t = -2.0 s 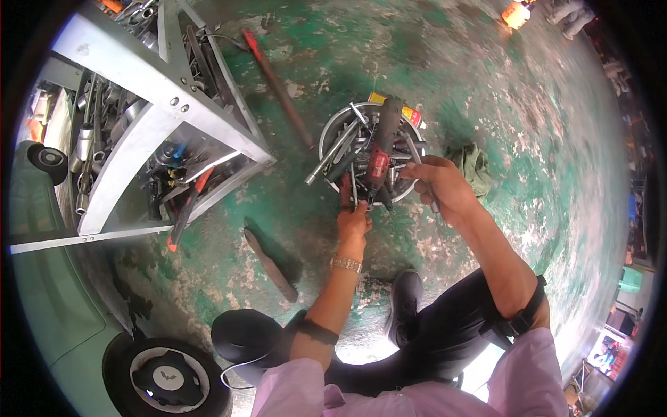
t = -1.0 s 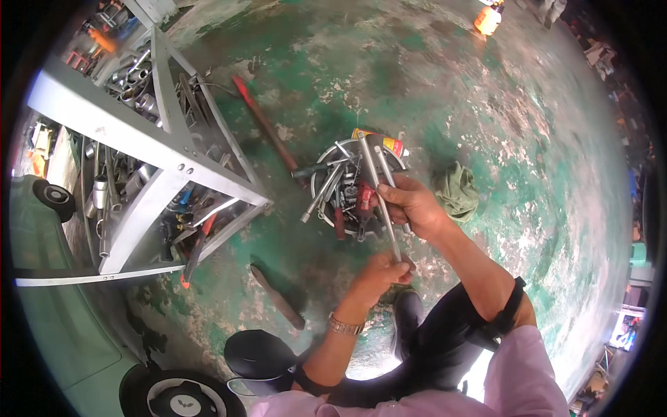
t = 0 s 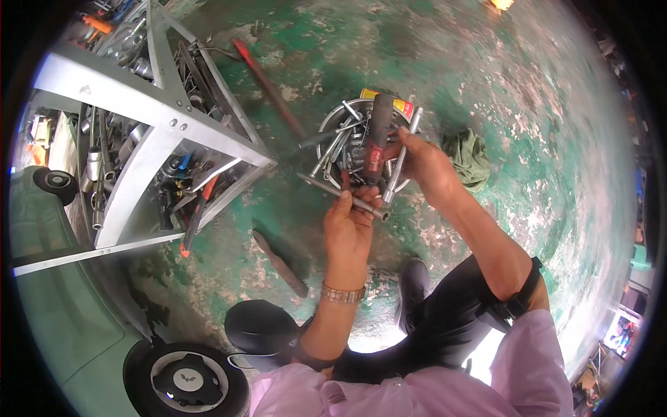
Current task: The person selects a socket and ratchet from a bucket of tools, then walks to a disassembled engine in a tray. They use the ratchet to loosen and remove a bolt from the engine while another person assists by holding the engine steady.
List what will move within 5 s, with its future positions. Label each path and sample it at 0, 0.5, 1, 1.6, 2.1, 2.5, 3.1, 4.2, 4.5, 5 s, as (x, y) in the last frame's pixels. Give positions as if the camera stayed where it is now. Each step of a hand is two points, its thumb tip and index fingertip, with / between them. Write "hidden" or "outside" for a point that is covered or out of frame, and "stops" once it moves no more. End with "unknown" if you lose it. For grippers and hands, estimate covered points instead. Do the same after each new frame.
long chrome extension bar: (343, 195) (324, 198) (336, 191) (362, 177) (377, 182) (370, 179) (335, 204) (349, 201) (327, 191) (347, 162)
chrome L-shaped socket wrench: (402, 155) (400, 157) (399, 157) (398, 156) (392, 168) (391, 166) (415, 151) (426, 142) (426, 142) (430, 126)
red and black cordless impact wrench: (377, 139) (377, 139) (377, 139) (377, 139) (377, 139) (377, 139) (377, 139) (377, 139) (369, 128) (373, 121)
left hand: (345, 191)/(348, 173) (332, 191)/(337, 184) (355, 190)/(353, 182) (374, 192)/(375, 197) (379, 195)/(389, 195) (376, 193)/(380, 177) (346, 193)/(354, 198) (368, 199)/(368, 209) (346, 181)/(342, 176) (366, 178)/(369, 174)
right hand: (401, 130)/(390, 151) (401, 132)/(395, 158) (398, 133)/(389, 155) (389, 143)/(387, 161) (384, 153)/(384, 168) (384, 154)/(383, 165) (408, 132)/(404, 141) (413, 143)/(415, 146) (413, 141)/(414, 145) (416, 125)/(414, 128)

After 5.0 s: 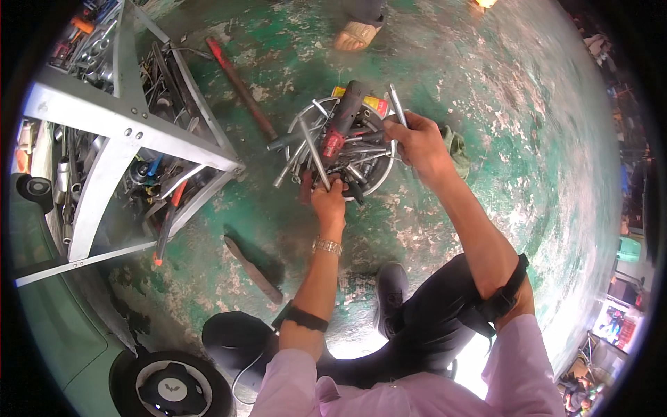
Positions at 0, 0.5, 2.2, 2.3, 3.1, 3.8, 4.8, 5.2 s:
long chrome extension bar: (318, 164) (348, 157) (291, 152) (290, 151) (295, 163) (294, 171) (360, 183) (380, 177)
chrome L-shaped socket wrench: (403, 124) (405, 119) (386, 145) (386, 144) (382, 146) (392, 137) (359, 172) (379, 149)
chrome deep socket: hidden hidden (346, 155) (347, 154) (347, 156) (364, 153) hidden hidden
left hand: (338, 179)/(341, 176) (353, 170)/(348, 170) (339, 160)/(331, 151) (340, 161)/(331, 151) (330, 166)/(326, 160) (319, 168)/(320, 166) (354, 187)/(369, 191) (366, 181)/(387, 184)
right hand: (389, 123)/(386, 126) (388, 123)/(385, 124) (367, 153)/(363, 148) (368, 153)/(363, 146) (368, 149)/(365, 148) (383, 144)/(379, 138) (359, 182)/(363, 179) (369, 159)/(375, 160)

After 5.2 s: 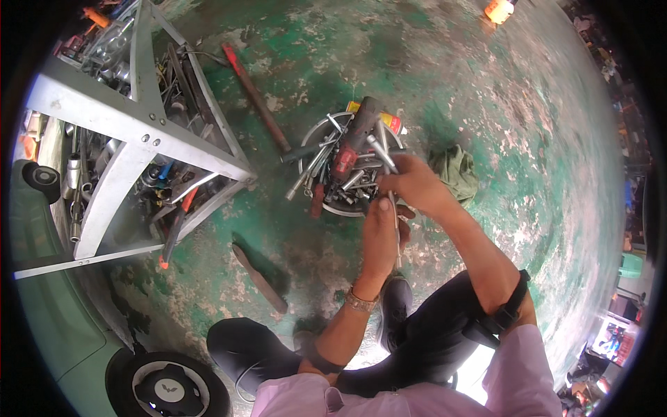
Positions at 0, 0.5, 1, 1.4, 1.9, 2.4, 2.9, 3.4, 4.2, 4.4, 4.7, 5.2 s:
long chrome extension bar: (392, 196) (455, 171) (462, 185) (446, 186) (436, 176) (440, 172) (438, 166) (432, 168) (422, 171) stops
chrome L-shaped socket wrench: (392, 168) (469, 163) (475, 186) (459, 188) (447, 174) (450, 167) (448, 160) (443, 159) stops
chrome ratchet wrench: hidden hidden hidden hidden hidden hidden hidden hidden (347, 157) (366, 168) (369, 168) (369, 174)
red and black cordless impact wrench: (355, 137) (357, 133) (358, 134) (370, 139) (379, 142) (374, 140) (386, 160) stops
short chrome extension bar: (335, 123) (335, 123) (337, 125) (338, 126) (335, 134) (333, 156) (385, 156) (392, 170) (391, 157) hidden hidden hidden
left hand: (379, 199)/(399, 202) (337, 132)/(338, 132) (346, 118)/(342, 118) (342, 125)/(336, 124) (336, 136)/(336, 135) (311, 157)/(313, 154) (347, 166)/(345, 165) (363, 184)/(362, 179) (315, 177)/(324, 182) (326, 192)/(340, 188) (335, 201)/(344, 186) (335, 207)/(337, 191)
right hand: (383, 178)/(388, 178) (448, 158)/(435, 153) (452, 185)/(442, 172) (434, 192)/(428, 181) (425, 180)/(419, 169) (431, 176)/(425, 165) (430, 163)/(421, 158) (424, 168)/(417, 159) (416, 151)/(409, 148) (412, 153)/(407, 152) stops

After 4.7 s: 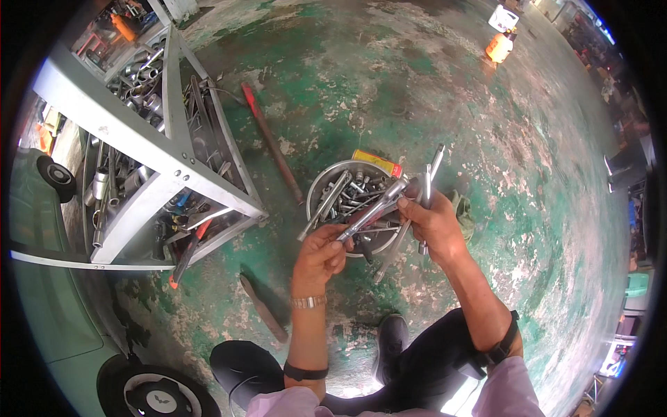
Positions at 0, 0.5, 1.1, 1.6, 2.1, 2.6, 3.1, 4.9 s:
long chrome extension bar: (411, 217) (413, 217) (406, 218) (406, 216) (405, 217) (392, 224) (393, 225) (313, 253)
chrome L-shaped socket wrench: (425, 206) (428, 207) (427, 207) (425, 208) (419, 210) (406, 219) (406, 219) (381, 224)
chrome ratchet wrench: (368, 214) (366, 219) (355, 214) (353, 213) (367, 224) (361, 233) (353, 233) (377, 241)
left hand: (337, 242)/(346, 229) (336, 247)/(338, 233) (326, 235)/(331, 221) (326, 230)/(328, 216) (351, 245)/(347, 239) (371, 232)/(372, 217) (354, 229)/(364, 221) (308, 228)/(316, 219)
right hand: (401, 199)/(403, 200) (402, 203)/(403, 198) (406, 197)/(406, 201) (406, 197)/(406, 202) (395, 205)/(395, 203) (377, 228)/(373, 211) (377, 222)/(373, 212) (366, 244)/(366, 235)

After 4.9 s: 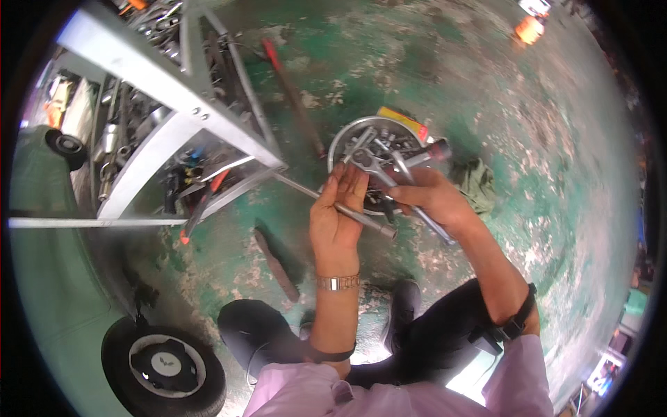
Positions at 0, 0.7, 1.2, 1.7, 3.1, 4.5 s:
long chrome extension bar: (336, 205) (297, 206) (287, 206) (281, 211) (276, 229) (294, 211)
chrome L-shaped socket wrench: (410, 179) (395, 215) hidden hidden hidden hidden
chrome ratchet wrench: (404, 197) (380, 224) (378, 201) (376, 205) (382, 221) (388, 224)
left hand: (332, 179)/(341, 170) (277, 190)/(282, 185) (261, 204)/(269, 187) (253, 214)/(263, 196) (251, 217)/(279, 220) (289, 183)/(323, 184)
right hand: (394, 198)/(392, 190) (379, 236)/(372, 227) (375, 211)/(373, 202) (370, 220)/(374, 202) (365, 223)/(372, 213) (372, 215)/(374, 218)

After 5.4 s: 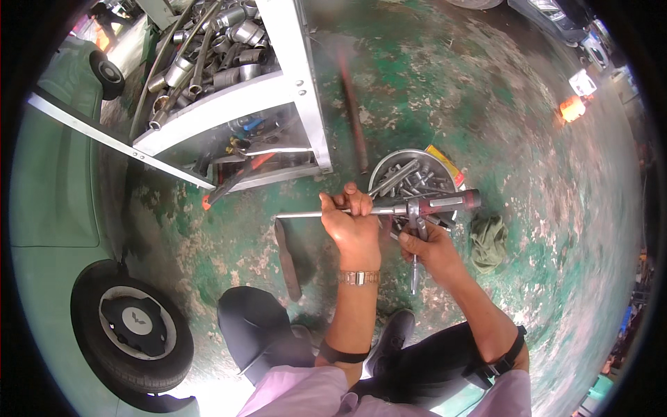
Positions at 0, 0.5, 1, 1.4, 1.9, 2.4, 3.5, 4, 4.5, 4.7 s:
long chrome extension bar: (341, 213) (341, 207) (323, 199) (247, 270) hidden hidden hidden hidden hidden hidden
chrome L-shaped socket wrench: (424, 236) (431, 242) (419, 276) (402, 314) hidden hidden hidden hidden hidden hidden
chrome ratchet wrench: (415, 246) (420, 247) (414, 255) (388, 330) hidden hidden hidden hidden hidden hidden
left hand: (320, 196)/(339, 203) (340, 181)/(359, 192) (314, 185)/(329, 188) (235, 253)/(270, 255) unknown
right hand: (400, 235)/(404, 236) (411, 223)/(409, 233) (401, 229)/(395, 234) (380, 294)/(359, 292) unknown

